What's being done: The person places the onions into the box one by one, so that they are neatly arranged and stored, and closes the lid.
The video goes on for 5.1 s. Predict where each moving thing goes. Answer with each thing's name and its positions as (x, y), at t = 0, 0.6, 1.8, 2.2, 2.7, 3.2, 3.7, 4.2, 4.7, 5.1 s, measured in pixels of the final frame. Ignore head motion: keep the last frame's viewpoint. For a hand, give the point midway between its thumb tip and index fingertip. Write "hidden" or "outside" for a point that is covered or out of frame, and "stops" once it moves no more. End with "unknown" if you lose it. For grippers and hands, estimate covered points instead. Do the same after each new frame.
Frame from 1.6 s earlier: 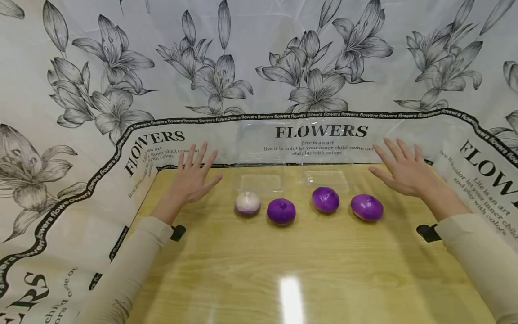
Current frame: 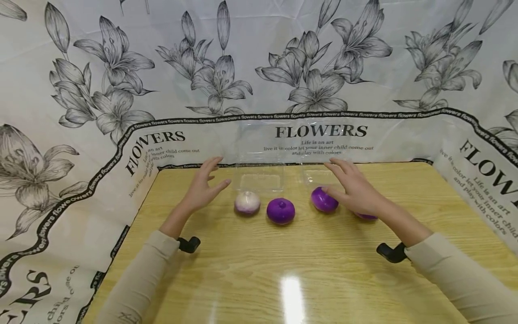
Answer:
dark purple onion: (281, 211) (281, 211) (281, 211) (278, 211) (277, 211) (278, 205) (275, 193) (269, 182) (262, 177) (255, 175)
left hand: (236, 168) (237, 171) (238, 181) (241, 181) stops
right hand: (331, 175) (307, 189) (291, 204) (286, 204) (284, 206) (285, 200) (280, 188) (275, 179) (268, 173) (261, 172)

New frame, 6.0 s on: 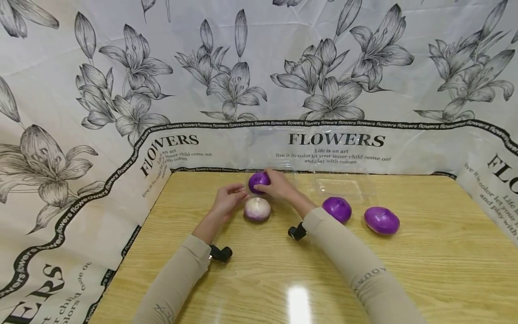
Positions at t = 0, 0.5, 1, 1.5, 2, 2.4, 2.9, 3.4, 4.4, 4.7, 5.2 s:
right hand: (266, 181) (267, 183) (266, 184) (272, 180) (277, 185) (275, 190) (270, 202) (266, 206) (262, 209) (263, 208) (267, 206)

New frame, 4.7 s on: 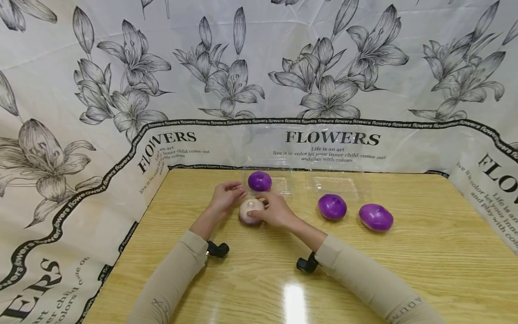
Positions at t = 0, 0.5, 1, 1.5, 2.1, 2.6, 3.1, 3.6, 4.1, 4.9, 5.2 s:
white and purple onion: (252, 212) (257, 208) (264, 199) (270, 194) (279, 185) (282, 178) (282, 176) (281, 177) (281, 179) stops
right hand: (260, 205) (264, 203) (272, 195) (278, 189) (287, 181) (291, 173) (289, 172) (287, 173) (285, 176) (293, 158) (301, 147)

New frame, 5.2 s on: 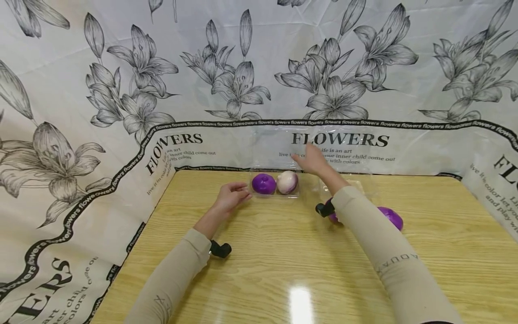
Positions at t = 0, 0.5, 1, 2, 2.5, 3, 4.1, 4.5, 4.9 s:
right hand: (308, 149) (307, 145) (309, 146) (308, 171) (311, 185) (310, 189) stops

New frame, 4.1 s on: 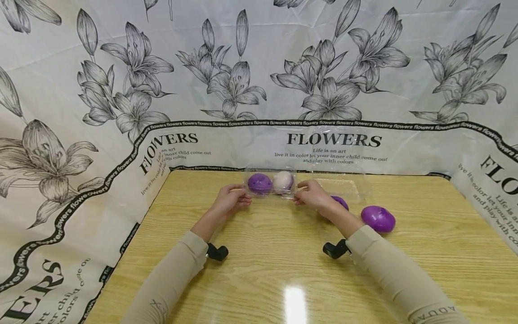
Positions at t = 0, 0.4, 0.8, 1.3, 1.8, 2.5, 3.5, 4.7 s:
left hand: (254, 188) (253, 188) (253, 188) (253, 188) (247, 187) (257, 185) (303, 181) (322, 186)
right hand: (304, 189) (305, 190) (304, 190) (304, 190) (314, 185) (344, 184) (382, 196) (390, 215)

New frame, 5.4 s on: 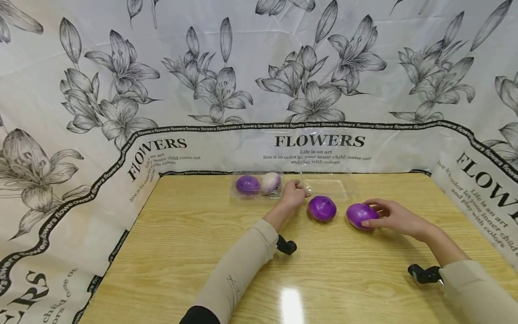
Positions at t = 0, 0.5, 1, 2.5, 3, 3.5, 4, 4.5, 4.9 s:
bright purple onion: (363, 216) (359, 213) (351, 203) (329, 180) (321, 181) (317, 182) stops
right hand: (370, 212) (366, 209) (358, 200) (335, 177) (328, 179) (324, 180) (322, 180) (323, 179) (330, 179)

